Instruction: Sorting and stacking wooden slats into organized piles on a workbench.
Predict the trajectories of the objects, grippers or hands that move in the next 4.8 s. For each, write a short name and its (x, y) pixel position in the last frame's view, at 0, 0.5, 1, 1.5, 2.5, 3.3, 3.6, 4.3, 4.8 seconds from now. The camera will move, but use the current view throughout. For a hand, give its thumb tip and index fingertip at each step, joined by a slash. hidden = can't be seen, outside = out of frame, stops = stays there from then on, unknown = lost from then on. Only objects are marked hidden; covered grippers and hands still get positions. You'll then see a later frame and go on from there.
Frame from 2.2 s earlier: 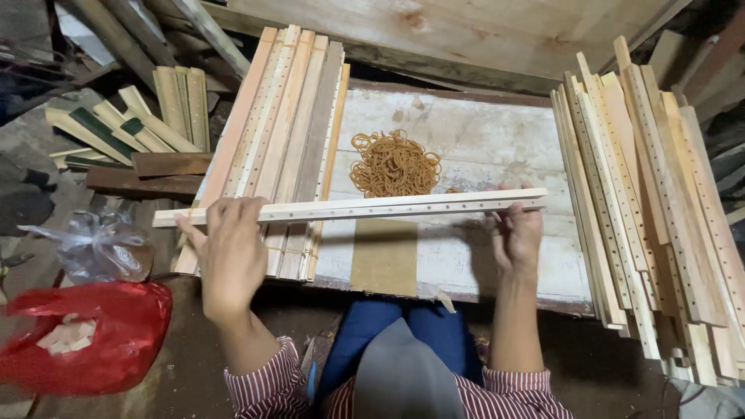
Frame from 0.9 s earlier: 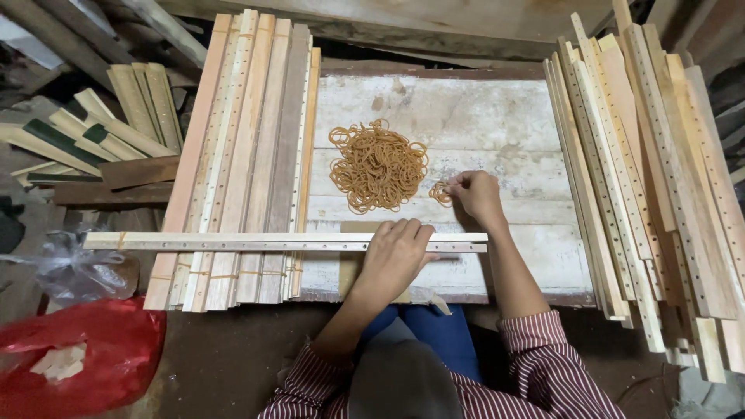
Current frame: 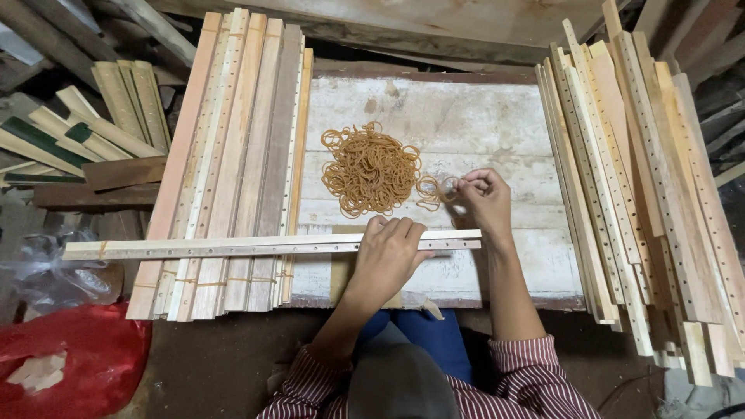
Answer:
banded bundle of pale drilled slats: (274, 246) (275, 247) (286, 248) (284, 253) (300, 246) (245, 195) (188, 188) (197, 149) (201, 148)
tan rubber band: (452, 189) (496, 240) hidden hidden hidden hidden hidden hidden hidden
left hand: (428, 256)/(422, 232) (429, 256)/(420, 236) (443, 260)/(445, 236) (440, 270)/(450, 249) (434, 321)/(445, 302) (304, 278)/(258, 233) (226, 263)/(201, 209) (189, 219)/(183, 177) (193, 220)/(190, 182)
right hand: (460, 182)/(467, 176) (492, 248)/(497, 231) (479, 296)/(452, 324) (484, 264)/(479, 235) (441, 332)/(442, 306) (311, 329)/(306, 282) (209, 392)/(178, 373) (156, 328)/(134, 305) (160, 336)/(141, 305)

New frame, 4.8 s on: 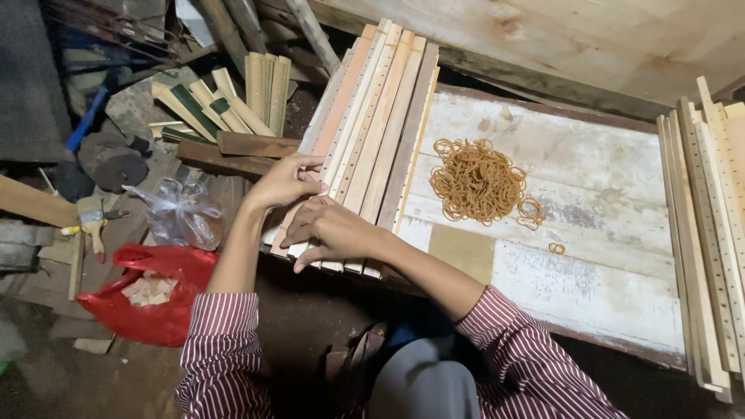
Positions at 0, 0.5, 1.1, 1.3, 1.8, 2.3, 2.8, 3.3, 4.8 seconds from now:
peach wooden slat: hidden hidden (715, 245) (715, 245) (701, 249) (704, 242) (677, 243) (652, 245) (638, 243)
cream wooden slat: hidden hidden hidden hidden hidden hidden (727, 248) (714, 247) (692, 241)
thin olive-brown slat: hidden hidden hidden hidden hidden (740, 253) (740, 253) (708, 246) (681, 240)
left hand: (322, 190)/(326, 159) (384, 239)/(380, 203) (632, 348)/(643, 343) (671, 358)/(682, 354) (704, 348)/(669, 321) (704, 348)/(677, 315) (657, 330)/(638, 287) (636, 339)/(616, 298) (614, 334)/(596, 308)
right hand: (295, 275)/(283, 246) (421, 295)/(416, 278) (679, 374)/(686, 367) (710, 392)/(727, 388) (684, 379)/(714, 385) (715, 352)/(718, 339) (704, 369)/(715, 361) (694, 359)/(712, 354) (666, 347)/(685, 340)

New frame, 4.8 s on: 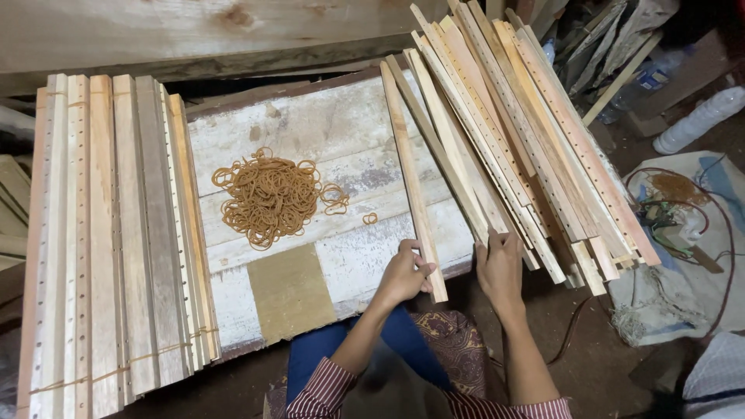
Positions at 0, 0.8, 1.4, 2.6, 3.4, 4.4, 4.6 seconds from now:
peach wooden slat: (412, 180) (390, 188) (380, 191) (373, 186) (370, 181) hidden hidden
cream wooden slat: (451, 155) (449, 155) (449, 154) (373, 172) (373, 173) (341, 173) (344, 175)
left hand: (434, 265)/(418, 248) (417, 274)/(400, 254) (405, 278)/(388, 254) (406, 283)/(388, 255) (364, 224)/(370, 216) (330, 214)/(333, 197) (337, 217)/(342, 201)
right hand: (479, 247)/(489, 233) (461, 247)/(465, 233) (470, 236)/(483, 220) (404, 259)/(413, 236) (399, 266)/(413, 243) (370, 264)/(379, 234) (361, 268)/(383, 233)

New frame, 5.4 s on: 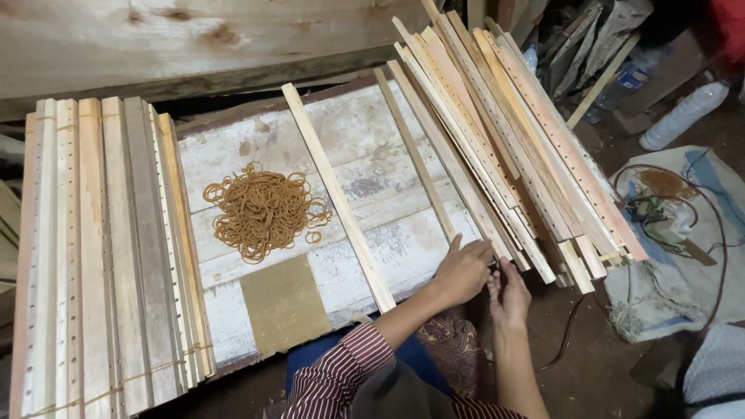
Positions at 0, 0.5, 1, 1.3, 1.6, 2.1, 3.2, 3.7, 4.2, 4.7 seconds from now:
pinkish-grey wooden slat: (452, 164) (443, 176) (401, 158) (410, 169) (421, 169) (405, 172) stops
brown wooden slat: hidden hidden hidden hidden hidden hidden (432, 138) (434, 167) stops
orange drilled slat: (471, 84) (471, 84) (471, 84) (471, 84) (471, 84) (471, 84) (471, 84) (471, 84) (474, 78) (450, 108)
left hand: (486, 274)/(493, 254) (486, 257)/(459, 232) (443, 253)/(425, 229) (448, 254)/(428, 227) (453, 251)/(428, 213) (449, 257)/(426, 214) (473, 218)/(445, 185) (472, 230)/(452, 192) (493, 191)/(488, 162) (485, 169)/(467, 161)
right hand: (502, 261)/(505, 267) (472, 276)/(492, 252) (434, 259)/(442, 233) (446, 256)/(452, 232) (452, 254)/(455, 231) (444, 264)/(449, 241) (474, 245)/(483, 227) (476, 246)/(482, 230) (505, 164)/(513, 149) (497, 222)/(504, 211)

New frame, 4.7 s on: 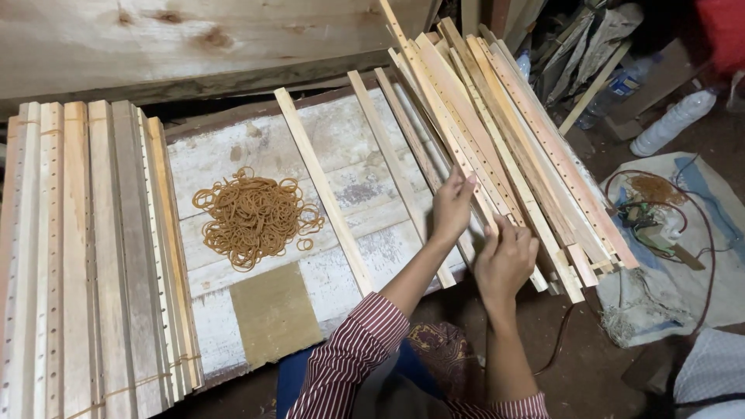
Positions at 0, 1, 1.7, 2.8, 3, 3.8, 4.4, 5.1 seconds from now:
pinkish-grey wooden slat: (400, 178) (396, 179) (374, 193) (365, 203) stops
orange drilled slat: (442, 116) (418, 160) (410, 175) (411, 182) stops
tan drilled slat: (509, 130) (509, 130) (509, 130) (511, 123) (492, 117) (414, 177) stops
wide pink drilled slat: hidden (477, 133) (477, 133) (477, 133) (477, 133) (477, 133) (482, 139) (493, 154)
left hand: (477, 178)/(459, 169) (421, 212)/(405, 189) (399, 217)/(393, 202) (478, 237)/(466, 215) (463, 217)/(454, 204) (443, 223)/(416, 198) (448, 226)/(416, 198) (452, 229)/(416, 197)
right hand: (489, 230)/(496, 220) (455, 255)/(462, 236) (445, 258)/(446, 241) (537, 192)/(548, 183) (509, 214)/(522, 203) (452, 247)/(461, 234) (514, 234)/(526, 215) (479, 234)/(485, 224)

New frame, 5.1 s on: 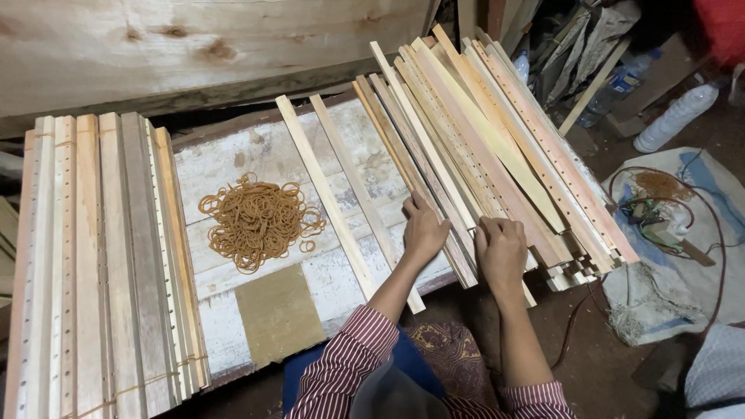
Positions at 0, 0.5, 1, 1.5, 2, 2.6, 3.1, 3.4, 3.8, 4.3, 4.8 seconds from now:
pale yellowish drilled slat: (468, 192) (475, 197) (391, 162) (393, 187) stops
white wooden slat: (424, 135) (424, 135) (424, 135) (424, 135) (414, 133) (399, 168) (394, 186) stops
thin white wooden slat: hidden hidden (449, 194) (449, 194) (449, 194) (449, 194) (449, 194) (447, 186) (445, 182) stops
left hand: (450, 225)/(414, 195) (457, 220)/(435, 196) (424, 209)/(411, 201) (415, 212)/(390, 195) (421, 210)/(391, 190) (416, 194)/(395, 186) (417, 207)/(390, 189) (445, 214)/(438, 187) (468, 231)/(452, 199) (468, 229)/(457, 207) (471, 230)/(457, 207)
right hand: (478, 230)/(483, 220) (497, 243)/(502, 234) (427, 251)/(435, 232) (418, 248)/(423, 233) (454, 200)/(459, 187) (447, 266)/(447, 240) (437, 271)/(439, 246) (486, 252)/(487, 246) (498, 284)/(498, 271) (494, 272)/(492, 265) (489, 257)/(496, 254)

